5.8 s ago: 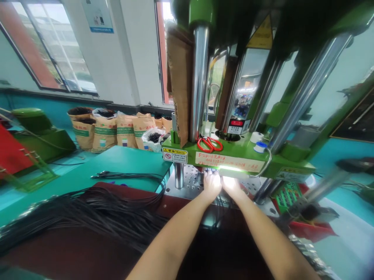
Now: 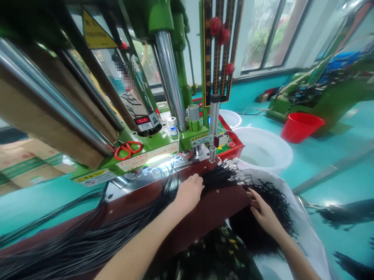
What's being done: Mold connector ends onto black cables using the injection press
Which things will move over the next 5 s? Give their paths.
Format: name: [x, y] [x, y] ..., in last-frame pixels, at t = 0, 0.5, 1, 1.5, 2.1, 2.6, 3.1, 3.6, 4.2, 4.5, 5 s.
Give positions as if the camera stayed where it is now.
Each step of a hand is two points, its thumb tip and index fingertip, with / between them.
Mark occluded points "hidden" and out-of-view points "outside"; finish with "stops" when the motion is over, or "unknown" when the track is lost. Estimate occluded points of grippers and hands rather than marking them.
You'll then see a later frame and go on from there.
metal connector holder bar: hidden hidden hidden hidden hidden hidden [189, 170] [204, 175] [204, 174] [203, 178] [198, 177]
bunch of black cables with metal plugs: [209, 179] [206, 173] [209, 205] [206, 202] [201, 201] [186, 193] [185, 194] [201, 201] [184, 197] [194, 197] [194, 198]
left hand: [200, 185]/[201, 185] [198, 185]/[194, 189] [215, 252]/[216, 227] [212, 203]/[214, 208] [201, 186]/[207, 191] [185, 180]/[190, 181] [189, 182]/[189, 188] [209, 190]/[206, 196] [190, 185]/[193, 189] [202, 191]/[201, 197] [199, 191]/[200, 199]
right hand: [252, 206]/[248, 188] [244, 192]/[239, 181] [205, 193]/[200, 200] [203, 166]/[193, 159] [188, 183]/[177, 182] [191, 162]/[188, 159] [201, 175]/[200, 177] [213, 183]/[208, 182] [212, 185]/[211, 178] [211, 186]/[209, 180] [208, 191]/[207, 182]

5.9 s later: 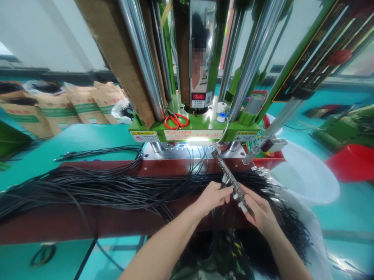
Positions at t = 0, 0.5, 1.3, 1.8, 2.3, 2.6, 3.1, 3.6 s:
left hand: [233, 187]/[228, 201] [232, 187]/[227, 199] [227, 178]/[228, 185] [221, 178]/[219, 183] [223, 182]/[222, 188] [215, 174]/[217, 182] [222, 179]/[218, 191] [215, 172]/[215, 191]

